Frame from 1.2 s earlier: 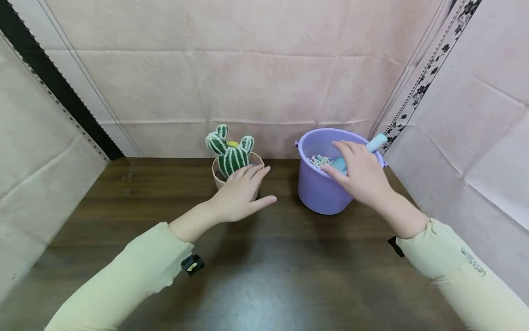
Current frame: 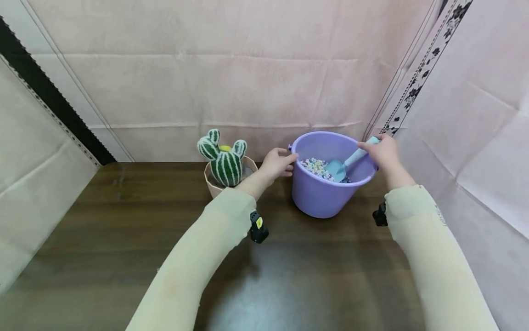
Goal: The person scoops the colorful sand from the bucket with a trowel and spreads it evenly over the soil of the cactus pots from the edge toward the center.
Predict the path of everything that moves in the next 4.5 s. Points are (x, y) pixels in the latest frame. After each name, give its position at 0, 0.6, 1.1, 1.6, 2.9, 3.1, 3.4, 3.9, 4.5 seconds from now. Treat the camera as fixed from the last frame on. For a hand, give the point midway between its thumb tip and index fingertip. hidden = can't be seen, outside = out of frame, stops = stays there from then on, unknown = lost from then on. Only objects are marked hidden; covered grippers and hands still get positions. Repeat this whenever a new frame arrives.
light blue trowel: (350, 161) (349, 156) (349, 156) (343, 154) (341, 150) (338, 150) (327, 150) (309, 150) (302, 148)
left hand: (290, 153) (295, 155) (295, 154) (294, 154) (279, 158) (260, 158) (227, 161) (197, 165) (205, 170)
right hand: (365, 139) (350, 144) (355, 143) (356, 141) (366, 140) (363, 138) (351, 138) (338, 138) (330, 136)

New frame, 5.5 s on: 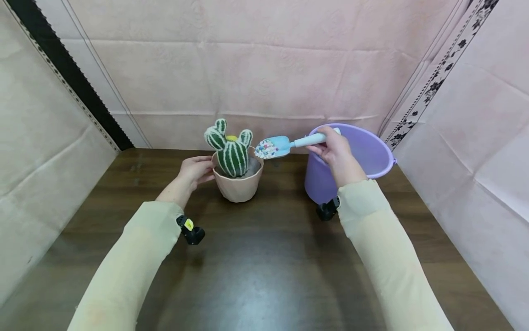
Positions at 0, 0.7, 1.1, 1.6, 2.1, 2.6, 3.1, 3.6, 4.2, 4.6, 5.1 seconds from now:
light blue trowel: (295, 143) (288, 145) (288, 143) (286, 140) (285, 136) (318, 127) (364, 125) (377, 133) (374, 151) (367, 155) (361, 156)
left hand: (212, 160) (212, 160) (212, 159) (211, 159) (211, 160) (207, 164) (250, 157) (281, 148) (308, 146) stops
right hand: (317, 130) (309, 129) (307, 126) (301, 122) (297, 119) (342, 112) (390, 110) (403, 116) (382, 136) (375, 142) (372, 140)

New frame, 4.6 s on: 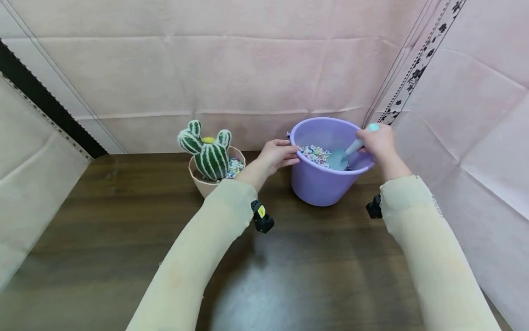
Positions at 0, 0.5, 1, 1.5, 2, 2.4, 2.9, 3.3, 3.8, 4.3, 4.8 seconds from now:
light blue trowel: (351, 150) (345, 150) (342, 151) (338, 148) (336, 144) (337, 141) (340, 139) (346, 139) (345, 137) (328, 132) (310, 132)
left hand: (294, 145) (293, 143) (293, 143) (293, 143) (293, 144) (293, 144) (288, 146) (284, 145) (272, 145) (241, 145) (220, 151)
right hand: (359, 135) (356, 134) (356, 132) (355, 130) (357, 127) (359, 127) (365, 127) (371, 128) (370, 127) (352, 121) (333, 120)

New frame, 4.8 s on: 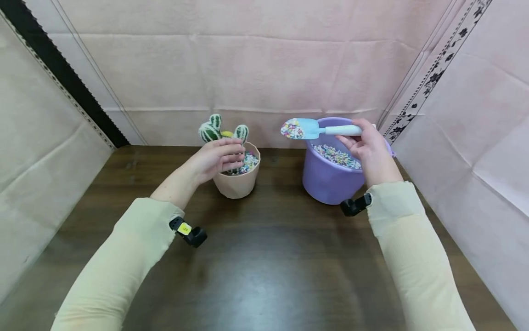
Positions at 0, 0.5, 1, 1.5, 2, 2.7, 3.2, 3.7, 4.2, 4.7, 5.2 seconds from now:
light blue trowel: (325, 131) (309, 132) (300, 134) (295, 135) (285, 134) (262, 144) (260, 149) (256, 149) (261, 146) (264, 141) (267, 140)
cactus in a beige pot: (234, 163) (234, 163) (234, 163) (226, 162) (222, 161) (210, 159) (208, 159) (209, 160) (215, 160) (219, 159) (221, 158)
left hand: (238, 145) (207, 152) (203, 150) (203, 155) (199, 156) (184, 154) (184, 153) (184, 154) (191, 154) (196, 154) (197, 155)
right hand: (349, 121) (333, 121) (323, 122) (318, 123) (308, 122) (284, 131) (283, 135) (277, 132) (282, 127) (282, 123) (282, 121)

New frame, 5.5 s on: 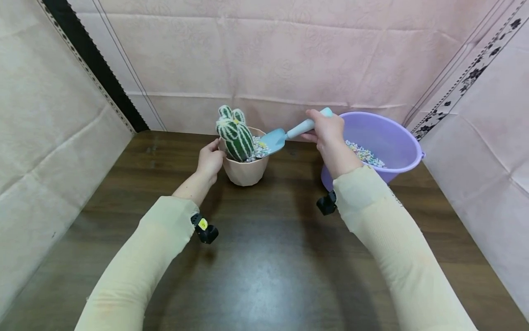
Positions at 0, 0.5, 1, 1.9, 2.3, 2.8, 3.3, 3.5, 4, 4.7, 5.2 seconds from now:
light blue trowel: (291, 133) (293, 130) (296, 123) (388, 113) (406, 128) (404, 137) (401, 145) (388, 150) (385, 151) (383, 152) (379, 145)
left hand: (218, 145) (223, 146) (223, 147) (233, 164) (273, 162) (311, 147) (326, 135) (332, 138) stops
right hand: (309, 113) (305, 108) (310, 105) (423, 97) (439, 111) (430, 118) (408, 130) (399, 135) (397, 135) (401, 133) (402, 128)

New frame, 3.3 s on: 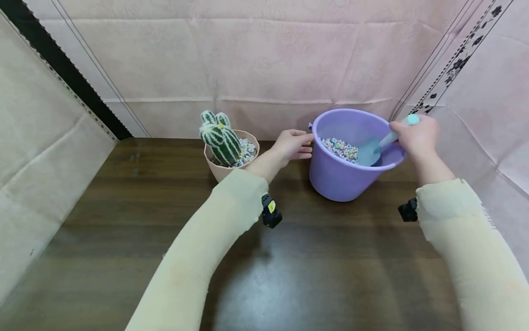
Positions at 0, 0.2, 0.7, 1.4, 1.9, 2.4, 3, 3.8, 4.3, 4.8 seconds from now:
light blue trowel: (385, 142) (373, 147) (370, 148) (367, 150) (363, 142) (363, 138) (368, 134) (350, 122) (330, 121) (314, 123)
left hand: (309, 135) (315, 137) (317, 137) (317, 137) (317, 137) (317, 137) (313, 140) (249, 160) (196, 144) (204, 144)
right hand: (392, 126) (384, 131) (381, 132) (384, 130) (385, 124) (386, 121) (394, 121) (378, 113) (356, 111) (341, 110)

